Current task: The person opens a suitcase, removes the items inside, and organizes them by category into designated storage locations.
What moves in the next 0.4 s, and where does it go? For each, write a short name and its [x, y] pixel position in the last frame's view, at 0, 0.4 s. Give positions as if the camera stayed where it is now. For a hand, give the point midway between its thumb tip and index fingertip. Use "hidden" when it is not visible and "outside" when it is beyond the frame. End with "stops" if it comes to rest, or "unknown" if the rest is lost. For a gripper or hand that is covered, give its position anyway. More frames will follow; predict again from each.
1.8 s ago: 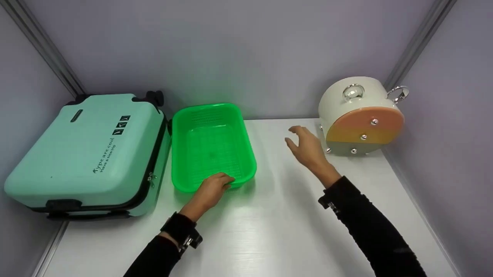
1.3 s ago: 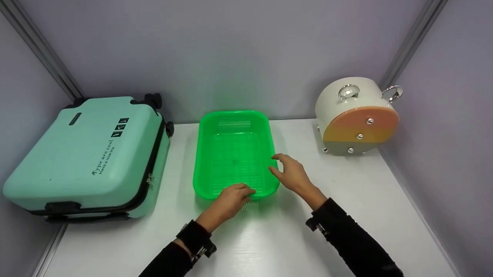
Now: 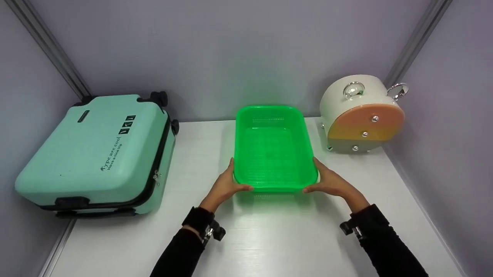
green plastic basket: [274, 149] [292, 146]
left hand: [244, 171] [263, 166]
right hand: [308, 171] [326, 167]

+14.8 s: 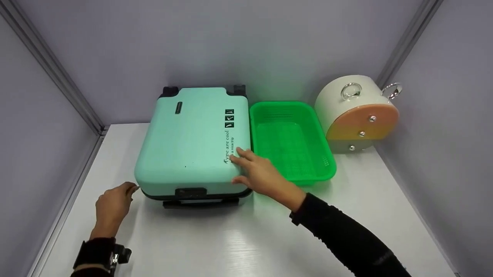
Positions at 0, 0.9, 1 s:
left hand: [139, 186] [137, 165] [136, 158]

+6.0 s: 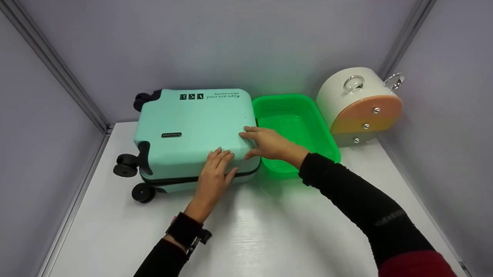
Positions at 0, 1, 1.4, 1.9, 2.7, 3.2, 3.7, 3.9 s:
left hand: [236, 161] [237, 180] [227, 184] [202, 187] [139, 184] [133, 184] [126, 159] [152, 150]

